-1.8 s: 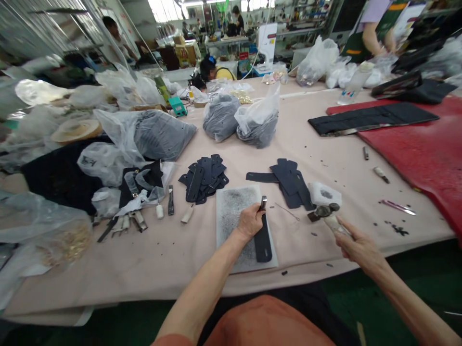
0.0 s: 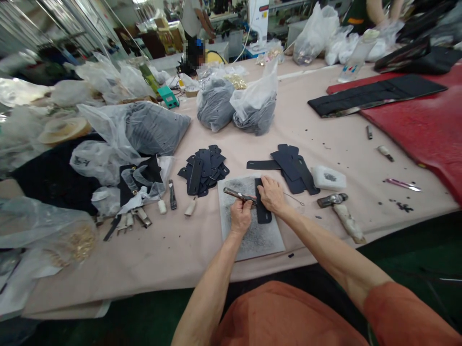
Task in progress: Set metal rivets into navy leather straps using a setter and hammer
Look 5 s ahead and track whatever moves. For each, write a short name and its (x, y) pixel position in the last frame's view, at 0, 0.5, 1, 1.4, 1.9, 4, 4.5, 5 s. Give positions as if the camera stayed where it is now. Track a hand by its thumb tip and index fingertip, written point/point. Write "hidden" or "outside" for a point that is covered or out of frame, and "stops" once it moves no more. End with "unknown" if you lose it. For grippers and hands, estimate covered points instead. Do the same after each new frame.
hammer with wrapped handle: (343, 214) (343, 214) (343, 214) (343, 214) (343, 214) (314, 214) (328, 202) (343, 205)
metal setter punch: (240, 195) (254, 200) (255, 205) (255, 205) (264, 207) (270, 209) stops
left hand: (250, 199)/(254, 198) (261, 208)/(267, 205) (265, 209)/(268, 205) (266, 210)/(270, 206) (268, 211)/(273, 209) (268, 214)/(272, 214) stops
right hand: (261, 184)/(262, 175) (268, 221)/(268, 203) (269, 219)/(270, 202) (269, 219)/(270, 202) (270, 220)/(270, 202) (334, 224)/(325, 186) (330, 227)/(315, 197) unknown

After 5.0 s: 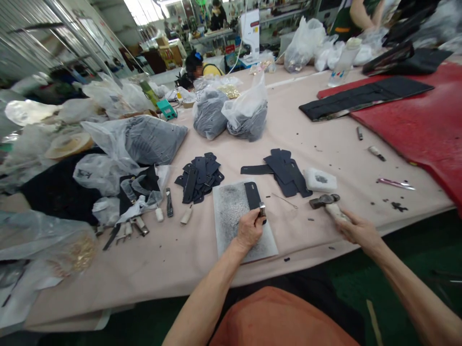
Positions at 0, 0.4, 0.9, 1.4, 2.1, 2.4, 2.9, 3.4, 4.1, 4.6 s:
hammer with wrapped handle: (322, 208) (335, 210) stops
metal setter punch: (261, 211) (252, 207) (238, 205) (232, 207) (236, 206) (238, 206) (237, 206) (232, 207) (233, 207) (231, 210)
navy leather strap: (255, 202) (255, 202) (255, 204) (256, 204) (210, 170) stops
navy leather strap: (281, 176) (281, 176) (281, 176) (281, 176) (281, 176) (282, 180) (284, 189) (264, 215) stops
left hand: (262, 218)/(265, 217) (257, 215)/(262, 211) (248, 209)/(253, 207) (242, 210)/(247, 208) (243, 210)/(247, 208) (245, 210)/(249, 208) (245, 210)/(248, 208) (242, 210)/(246, 208) stops

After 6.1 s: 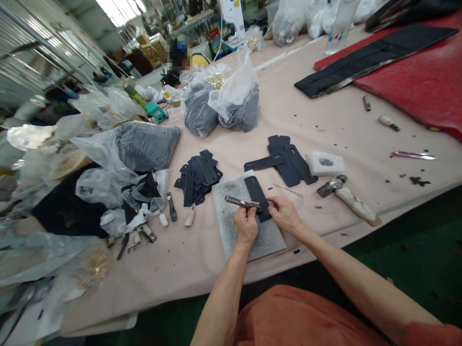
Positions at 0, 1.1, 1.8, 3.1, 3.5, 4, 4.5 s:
metal setter punch: (242, 203) (245, 203) (249, 203) (247, 206) (249, 202) (256, 200) (260, 199)
navy leather strap: (258, 198) (272, 231) stops
left hand: (253, 207)/(257, 204) (256, 205)/(260, 202) (259, 205)/(262, 201) (258, 206)/(262, 202) (260, 203)/(264, 201) (261, 204)/(266, 201) (263, 206)/(266, 204)
right hand: (270, 206)/(266, 199) (271, 221)/(267, 207) (271, 221)/(268, 207) (271, 221)/(268, 206) (271, 222)/(268, 207) (271, 222)/(268, 207) (343, 206)/(351, 196)

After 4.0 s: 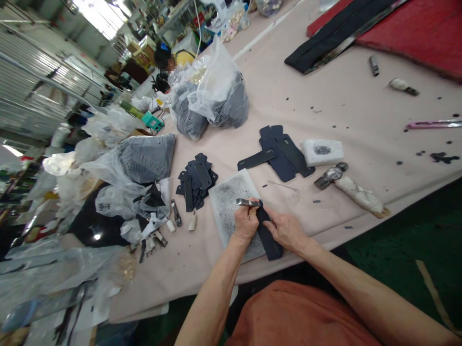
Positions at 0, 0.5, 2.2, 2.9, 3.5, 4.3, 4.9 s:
hammer with wrapped handle: (350, 186) (348, 187) (312, 150) (327, 190) (332, 193) stops
metal setter punch: (248, 203) (253, 200) (257, 199) (252, 200) (231, 194) (236, 202) (250, 198)
left hand: (254, 206)/(258, 202) (256, 208)/(260, 205) (257, 207)/(260, 207) (255, 207)/(259, 205) (242, 199)/(248, 197) (244, 207)/(249, 203) (254, 210)/(257, 208)
right hand: (266, 223)/(263, 207) (343, 199)/(354, 187) (269, 233)/(237, 196) (322, 196)/(323, 185) (269, 222)/(271, 222) (264, 209)/(261, 199) (265, 210)/(269, 204)

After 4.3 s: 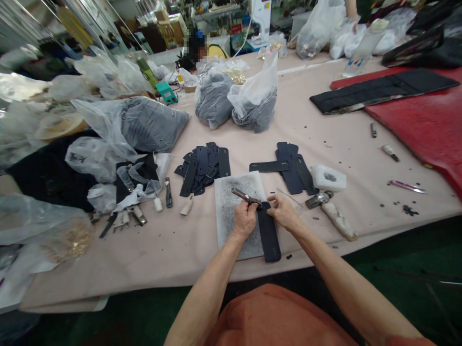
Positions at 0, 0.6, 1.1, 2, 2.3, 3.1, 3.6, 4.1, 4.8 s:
metal setter punch: (247, 197) (260, 198) (264, 196) (264, 197) (264, 197) (263, 198) (261, 201) (260, 203) (246, 206)
navy leather strap: (269, 233) (270, 231) (273, 231) (271, 233) (271, 233) (273, 231) (273, 231) (273, 231) (262, 202)
left hand: (255, 204)/(259, 201) (262, 209)/(265, 208) (264, 209)/(266, 209) (265, 209)/(267, 209) (265, 209)/(267, 209) (265, 209)/(267, 210) (264, 210)/(268, 208) (263, 211)/(268, 208) (255, 209)/(260, 205)
right hand: (270, 212)/(268, 202) (274, 212)/(277, 208) (276, 213)/(273, 199) (274, 206)/(270, 206) (275, 209)/(271, 205) (288, 192)/(286, 193) (354, 251)/(355, 256) (288, 231)/(286, 229) (266, 201)/(265, 200)

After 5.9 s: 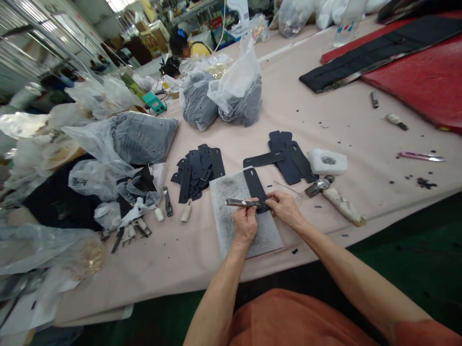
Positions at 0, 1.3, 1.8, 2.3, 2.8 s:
metal setter punch: (243, 203) (248, 206) (249, 204) (253, 203) (259, 201)

